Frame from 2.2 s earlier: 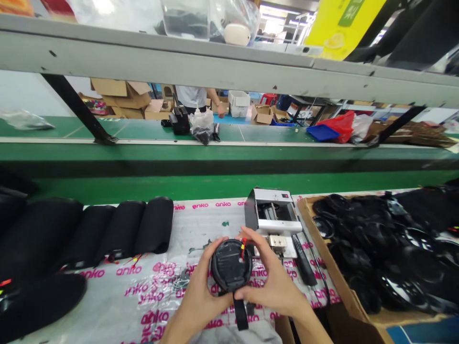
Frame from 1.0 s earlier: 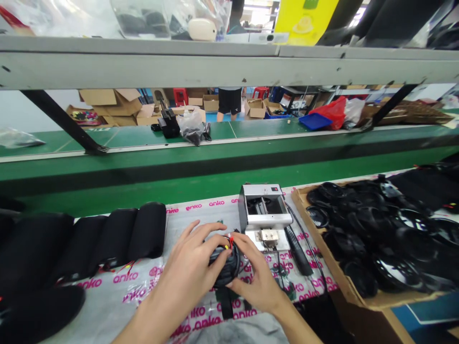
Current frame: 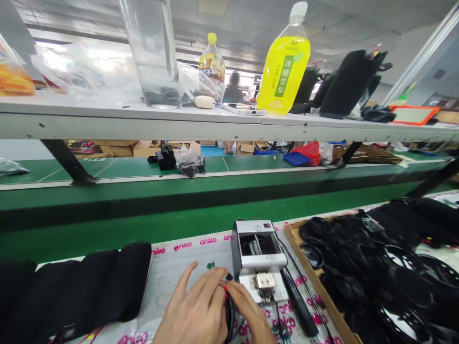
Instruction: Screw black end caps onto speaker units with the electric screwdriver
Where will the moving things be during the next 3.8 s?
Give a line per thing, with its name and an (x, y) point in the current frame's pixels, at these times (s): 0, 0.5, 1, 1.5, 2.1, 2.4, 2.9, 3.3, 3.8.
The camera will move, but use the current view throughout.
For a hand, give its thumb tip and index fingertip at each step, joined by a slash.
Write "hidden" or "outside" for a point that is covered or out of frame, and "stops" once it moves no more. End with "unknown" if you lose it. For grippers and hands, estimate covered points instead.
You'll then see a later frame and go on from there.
black cylindrical speaker with strapped end cap: (224, 315) (219, 323) (212, 325) (212, 317) (212, 313) (212, 318) (211, 319) (211, 320) (212, 324)
left hand: (211, 298)/(228, 289) (204, 306)/(221, 299) (187, 326)/(196, 289) (187, 312)/(202, 288) outside/(202, 283) outside/(202, 288) (189, 304)/(202, 291) (192, 315)/(208, 288) (192, 317)/(205, 285)
right hand: outside/(220, 283) outside/(217, 285) outside/(219, 285) (230, 309)/(226, 284) (231, 318)/(226, 288) outside/(225, 289) outside/(224, 291) outside/(225, 288) (227, 319)/(223, 290)

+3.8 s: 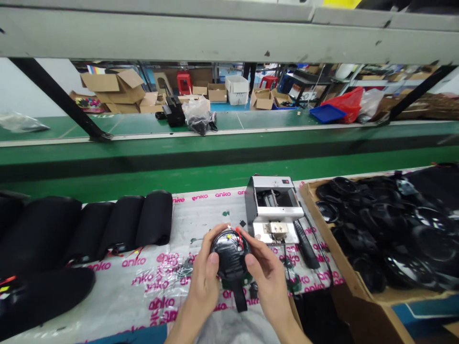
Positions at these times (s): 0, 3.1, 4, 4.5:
left hand: (213, 248)/(223, 227) (212, 256)/(211, 244) (235, 225)/(253, 239) (234, 223)/(248, 243)
right hand: (243, 252)/(239, 232) (247, 255)/(244, 245) (244, 256)/(248, 231) (306, 221)/(305, 220)

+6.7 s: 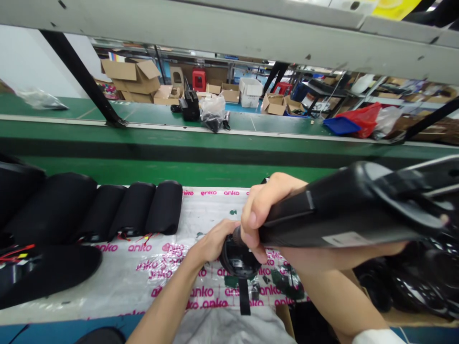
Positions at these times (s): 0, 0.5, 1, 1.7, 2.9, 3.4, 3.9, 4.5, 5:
black cylindrical speaker with strapped end cap: (239, 255) (241, 259) (239, 254) (245, 256) (251, 255) (251, 256) (248, 255) (256, 285) (262, 286)
black electric screwdriver: (334, 212) (283, 210) (315, 217) (361, 238) hidden hidden hidden (368, 252) outside
left hand: (238, 233)/(240, 242) (239, 228)/(241, 233) (235, 221)/(240, 236) (254, 266)/(240, 228) (267, 278)/(242, 230) (265, 278)/(242, 231) (263, 278)/(241, 234) (274, 309)/(244, 252) outside/(246, 254)

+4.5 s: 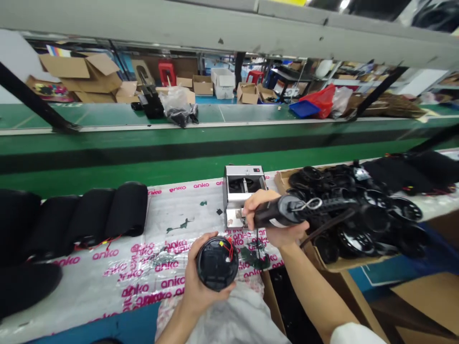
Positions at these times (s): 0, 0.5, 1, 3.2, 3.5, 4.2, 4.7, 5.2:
black cylindrical speaker with strapped end cap: (217, 263) (218, 263) (221, 263) (221, 258) (222, 259) (226, 259) stops
black electric screwdriver: (278, 213) (333, 192) hidden hidden (348, 215) (313, 263) (286, 300) (278, 297)
left hand: (234, 280)/(206, 237) (233, 306)/(205, 237) (236, 289)/(230, 249) (224, 229)/(244, 242) (209, 242)/(231, 236) (220, 304)/(223, 233) stops
right hand: (319, 230)/(253, 210) (393, 167)/(309, 192) unknown

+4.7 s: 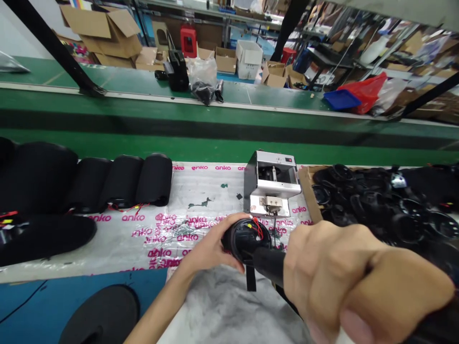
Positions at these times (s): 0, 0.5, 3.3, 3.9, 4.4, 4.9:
black cylindrical speaker with strapped end cap: (247, 242) (244, 240) (190, 125) stops
black electric screwdriver: (337, 291) (327, 287) (290, 228) stops
black cylindrical speaker with wires: (154, 181) (154, 181) (154, 181) (160, 179) (163, 179) (181, 207)
right hand: (343, 320)/(329, 342) (306, 302)/(316, 326) (287, 200)/(283, 195) (368, 198)/(372, 202) unknown

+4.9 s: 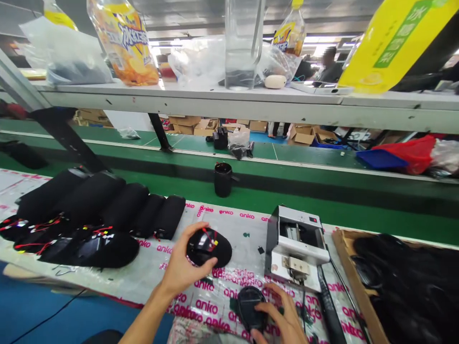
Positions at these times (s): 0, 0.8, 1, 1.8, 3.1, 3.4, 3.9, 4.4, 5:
black cylindrical speaker with wires: (208, 247) (248, 271) (249, 268) (254, 266) (249, 269) (249, 269) (249, 269) (251, 269) (246, 276)
black round end cap with strap: (252, 308) (291, 281) (288, 276) (296, 257) (277, 260) (280, 259) (278, 259) (271, 261) (249, 275)
left hand: (212, 253)/(204, 225) (258, 282)/(250, 266) (265, 273)/(260, 272) (270, 260)/(272, 262) (255, 268)/(259, 273) (256, 266)/(256, 274) (259, 271)/(262, 280) (256, 266)/(258, 272) (245, 285)/(243, 245)
right hand: (254, 332)/(255, 315) (316, 282)/(285, 264) (318, 279)/(287, 260) (317, 265)/(287, 241) (288, 282)/(270, 240) (299, 269)/(273, 242) (295, 270)/(270, 242) (282, 285)/(267, 242) (234, 313)/(260, 251)

